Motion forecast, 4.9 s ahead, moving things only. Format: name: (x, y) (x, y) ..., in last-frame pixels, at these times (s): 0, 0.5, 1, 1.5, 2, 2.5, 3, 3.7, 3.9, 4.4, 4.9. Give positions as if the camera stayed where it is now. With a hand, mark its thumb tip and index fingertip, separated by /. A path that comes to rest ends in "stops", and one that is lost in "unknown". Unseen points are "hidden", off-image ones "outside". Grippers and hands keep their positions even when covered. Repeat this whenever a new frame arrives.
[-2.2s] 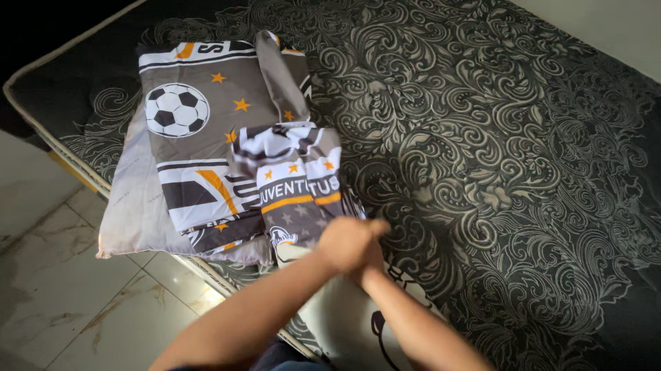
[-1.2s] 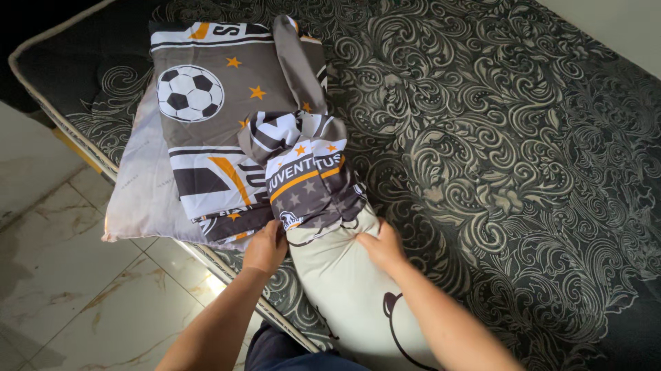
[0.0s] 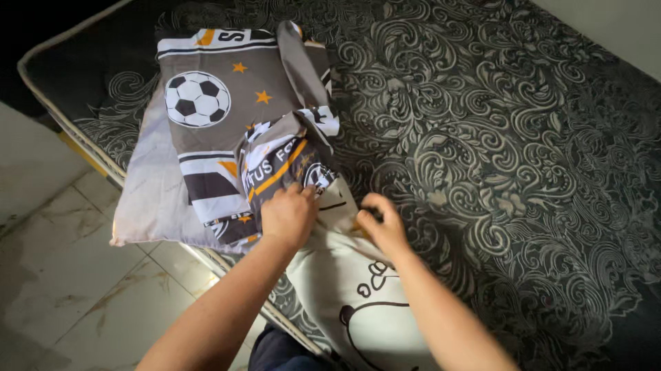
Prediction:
white cartoon-print bolster pillow: (362, 283) (341, 285) (358, 309) (368, 290) (401, 263) (465, 233) (456, 218) (458, 218) (459, 221) (455, 218) (469, 248)
grey Juventus bolster cover: (284, 155) (285, 160) (313, 168) (313, 143) (312, 134) (306, 159) (315, 150) (292, 146) (260, 97) (244, 158) (246, 164)
left hand: (314, 206)/(309, 196) (322, 187)/(323, 182) (378, 231)/(380, 194) (351, 174)/(322, 124) (315, 133)/(278, 108) (286, 158)/(282, 159) (289, 116)/(292, 109) (285, 72)/(288, 73) (162, 26)/(173, 32) (257, 155)/(250, 151) (393, 197)/(387, 200)
right hand: (350, 224)/(363, 213) (331, 220)/(330, 217) (374, 226)/(368, 222) (386, 251)/(391, 237) (426, 238)/(431, 237) (420, 234)/(432, 218) (388, 243)/(408, 213) (390, 240)/(409, 211) (390, 242)/(411, 214) (391, 226)/(405, 203) (398, 211)/(400, 210)

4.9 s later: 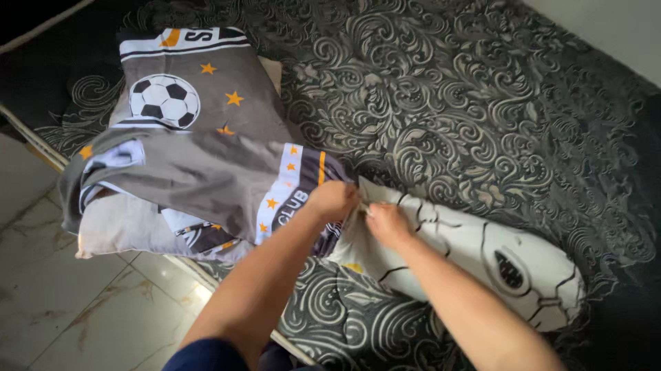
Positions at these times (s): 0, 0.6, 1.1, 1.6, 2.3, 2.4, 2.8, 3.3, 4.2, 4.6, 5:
white cartoon-print bolster pillow: (439, 247) (357, 281) (345, 257) (323, 242) (328, 241) (328, 236) (330, 249) (338, 264) (321, 253) (415, 240) (367, 248)
grey Juventus bolster cover: (207, 175) (242, 131) (219, 139) (215, 133) (249, 80) (240, 71) (242, 82) (240, 91) (252, 71) (271, 114) (223, 124)
left hand: (362, 201)/(357, 203) (396, 197)/(385, 197) (215, 150)/(213, 163) (165, 91)/(152, 100) (257, 17)/outside (296, 109)/(292, 89) (291, 181)/(287, 173) (287, 204)/(281, 190) (242, 181)/(235, 168) (357, 258)/(356, 225) (294, 251)/(298, 244)
right hand: (369, 214)/(372, 213) (376, 212)/(366, 207) (360, 227)/(373, 210) (329, 216)/(349, 188) (304, 209)/(328, 172) (313, 199)/(331, 160) (307, 224)/(335, 183) (296, 257)/(307, 204) (326, 185)/(323, 161) (422, 157)/(445, 153) (291, 269)/(285, 262)

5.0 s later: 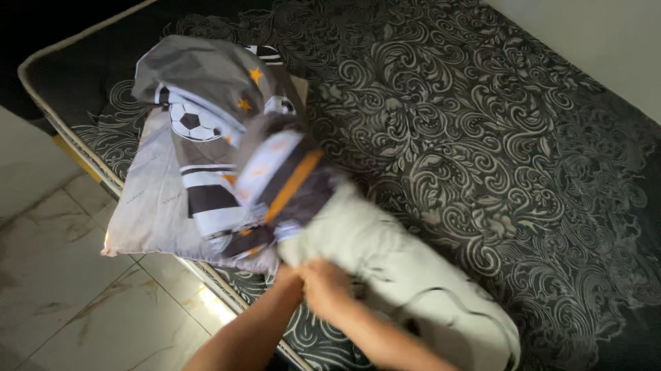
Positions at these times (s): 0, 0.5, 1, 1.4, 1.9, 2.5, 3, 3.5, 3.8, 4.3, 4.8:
white cartoon-print bolster pillow: (382, 263) (357, 261) (335, 296) (363, 287) (369, 238) (446, 292) (414, 297) (409, 285) (392, 299) (388, 291) (388, 295)
grey Juventus bolster cover: (253, 134) (246, 123) (251, 134) (321, 85) (377, 62) (346, 168) (320, 178) (299, 177) (312, 176) (298, 167) (306, 156)
left hand: (308, 261)/(312, 255) (326, 218)/(320, 191) (336, 222)/(335, 217) (368, 231)/(379, 215) (321, 164)/(324, 138) (357, 302)/(368, 293) (342, 166)/(330, 140) (260, 139)/(257, 138) (317, 138)/(303, 149) outside (312, 70)/(312, 71)
right hand: (310, 277)/(303, 270) (344, 232)/(358, 201) (317, 244)/(322, 223) (366, 196)/(378, 169) (448, 172)/(459, 149) (377, 293)/(379, 274) (356, 339)/(338, 301) (355, 327)/(346, 298) (390, 244)/(401, 223) (380, 256)/(399, 230) (376, 264)/(398, 236)

